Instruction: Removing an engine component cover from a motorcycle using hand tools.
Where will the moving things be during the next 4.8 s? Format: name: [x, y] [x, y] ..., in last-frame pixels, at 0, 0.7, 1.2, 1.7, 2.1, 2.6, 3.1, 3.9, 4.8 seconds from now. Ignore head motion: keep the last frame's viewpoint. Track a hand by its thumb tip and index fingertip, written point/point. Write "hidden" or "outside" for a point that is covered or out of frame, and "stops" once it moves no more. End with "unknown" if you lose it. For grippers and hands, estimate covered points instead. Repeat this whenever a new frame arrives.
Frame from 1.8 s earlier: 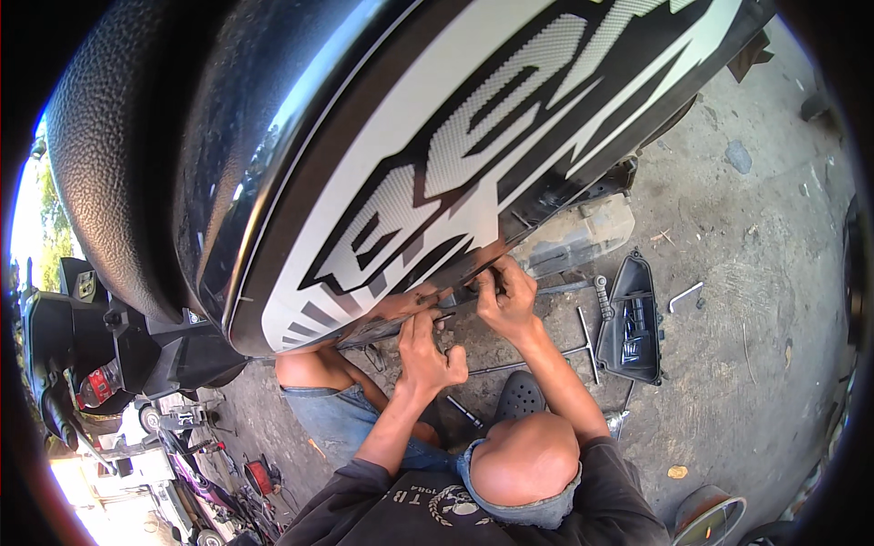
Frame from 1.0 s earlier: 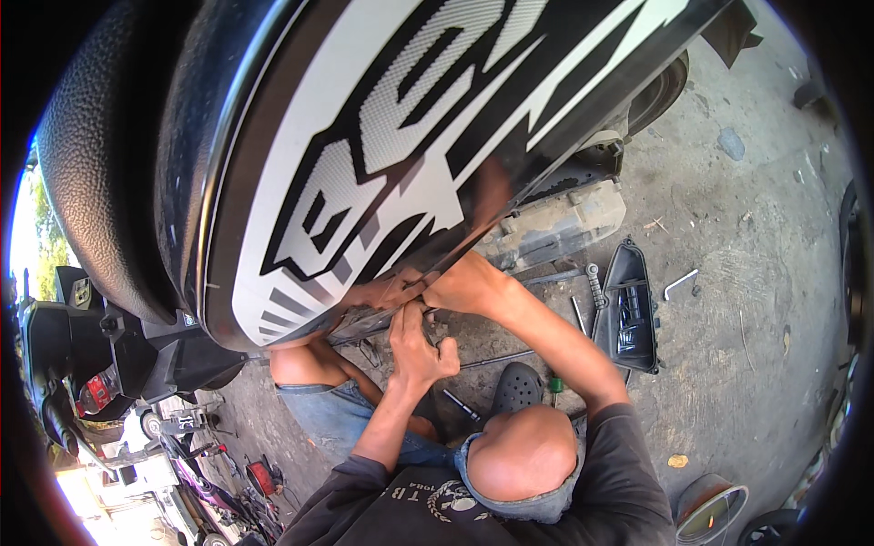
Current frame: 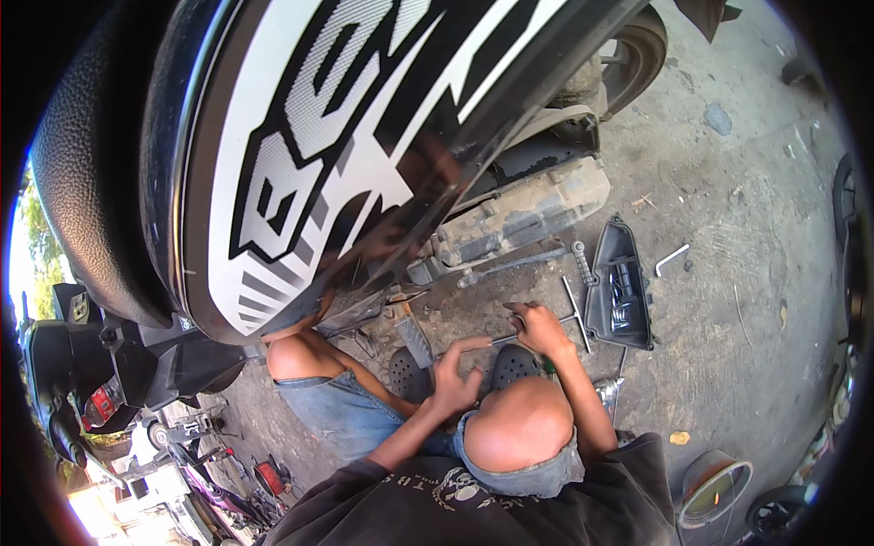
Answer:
left hand: [470, 362]/[473, 334] [418, 262]/[452, 240] [446, 253]/[469, 240] [449, 249]/[472, 237] [448, 245]/[472, 233] [448, 239]/[471, 228] [441, 247]/[463, 235] [460, 247]/[481, 238] [456, 248]/[480, 238]
right hand: [515, 318]/[511, 306] [421, 258]/[429, 241] [411, 253]/[422, 233] [406, 257]/[423, 241] [403, 247]/[419, 230] [406, 244]/[419, 226] [378, 308]/[389, 289] [413, 261]/[421, 241] [409, 261]/[413, 240]

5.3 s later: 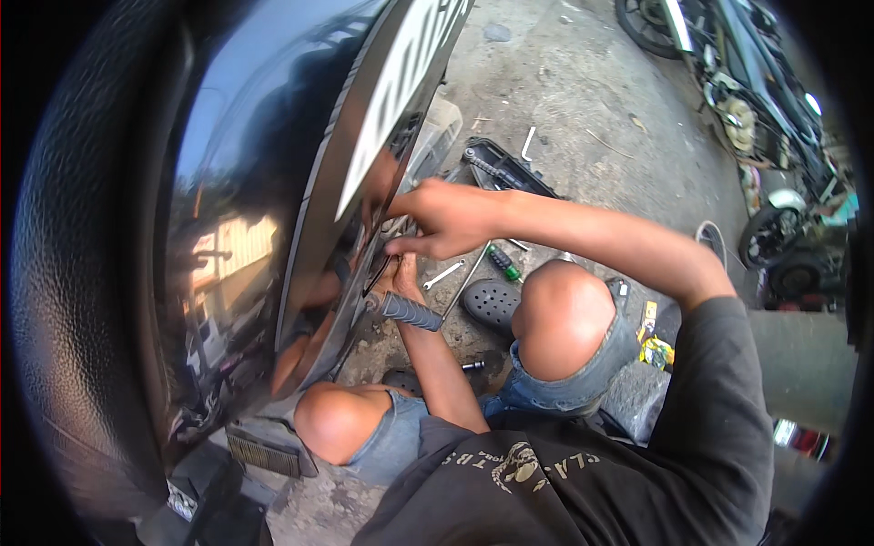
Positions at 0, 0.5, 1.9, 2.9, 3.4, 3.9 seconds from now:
small silver wrench: [442, 274] [439, 275] [472, 244] [393, 234] [390, 226] [392, 220]
left hand: [354, 247]/[375, 222] [335, 273]/[355, 229] [333, 294]/[332, 242] [336, 292]/[334, 258] [331, 279]/[348, 238] [331, 288]/[347, 246]
right hand: [401, 246]/[388, 228] [457, 259]/[455, 253] [458, 228]/[454, 232] [402, 199]/[370, 199] [378, 198]/[363, 194] [381, 188]/[366, 181]

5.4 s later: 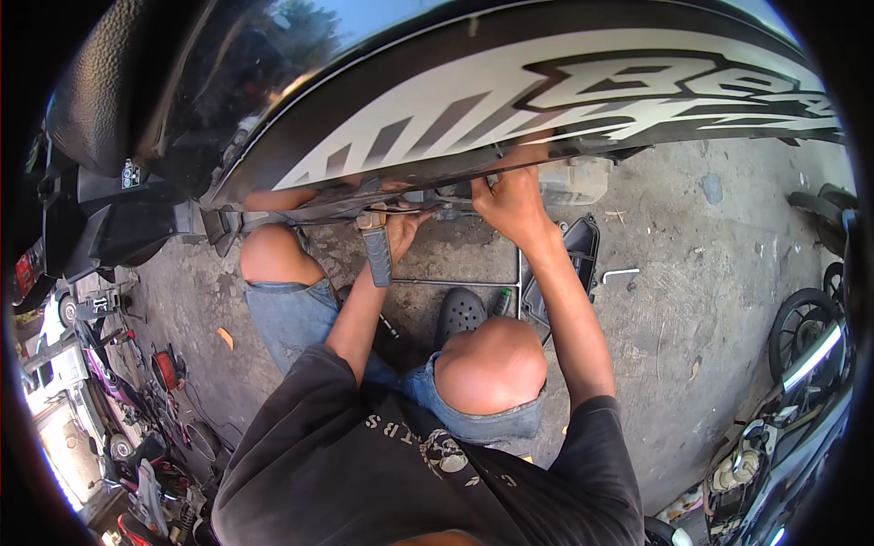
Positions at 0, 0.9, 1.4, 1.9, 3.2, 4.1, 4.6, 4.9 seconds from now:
small silver wrench: [456, 199] [437, 209] hidden hidden hidden hidden hidden hidden
right hand: [475, 161]/[472, 149] [461, 190]/[457, 179] [451, 175]/[448, 168] [409, 175]/[371, 159] [479, 185]/[482, 167] [442, 190]/[447, 171] [416, 192]/[406, 184] [463, 175]/[463, 176]

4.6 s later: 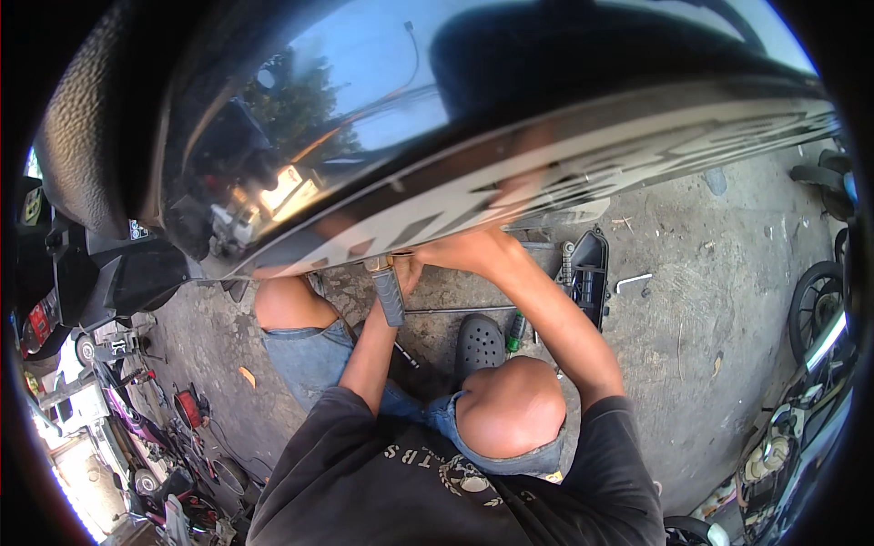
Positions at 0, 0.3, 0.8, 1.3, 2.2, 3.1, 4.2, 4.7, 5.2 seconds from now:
small silver wrench: hidden hidden hidden hidden hidden [459, 207] [430, 202] [446, 205] [463, 207]
right hand: [419, 234]/[408, 226] [464, 210]/[464, 210] [461, 218]/[460, 208] [417, 224]/[416, 207] [453, 216]/[460, 212] [450, 214]/[461, 207] [433, 217]/[434, 209] [395, 224]/[396, 215] [452, 212]/[459, 202]

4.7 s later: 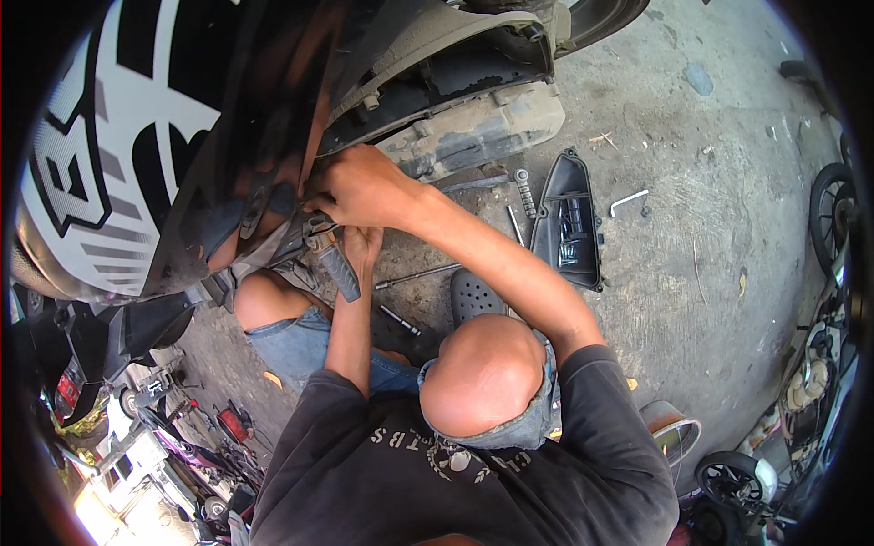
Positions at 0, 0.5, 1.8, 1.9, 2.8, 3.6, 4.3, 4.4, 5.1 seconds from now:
dusty grey transmission cover with kick-start lever: [464, 138] [464, 138] [447, 145] [447, 145] [451, 149] [455, 144] stops
left hand: [351, 212]/[356, 180] [357, 215]/[359, 185] [308, 207]/[349, 177] [310, 207]/[349, 180] [315, 222]/[353, 183] [312, 208]/[351, 177] [301, 213]/[343, 172] stops
right hand: [316, 202]/[318, 192] [367, 172]/[370, 159] [547, 123]/[537, 134] [548, 125]/[540, 135] [546, 106]/[552, 115] [549, 106]/[575, 120] [506, 194]/[506, 193] [540, 165]/[531, 165] [522, 150]/[523, 146]

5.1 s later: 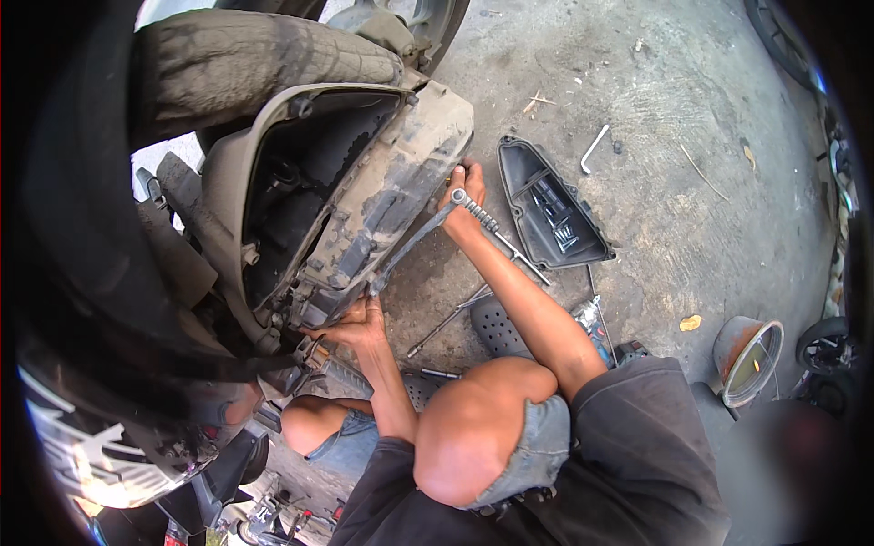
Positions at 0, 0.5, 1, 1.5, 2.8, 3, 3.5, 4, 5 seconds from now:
dusty grey transmission cover with kick-start lever: [385, 202] [386, 204] [394, 204] [396, 217] [395, 199] [393, 194] [385, 180] [368, 175] [343, 184]
right hand: [463, 165]/[464, 159] [469, 80]/[434, 96] [451, 100]/[438, 100] [460, 84]/[440, 93] [427, 117]/[451, 97] [440, 118]/[442, 96] [476, 140]/[456, 137] [448, 183]/[421, 179] [441, 163]/[427, 164]

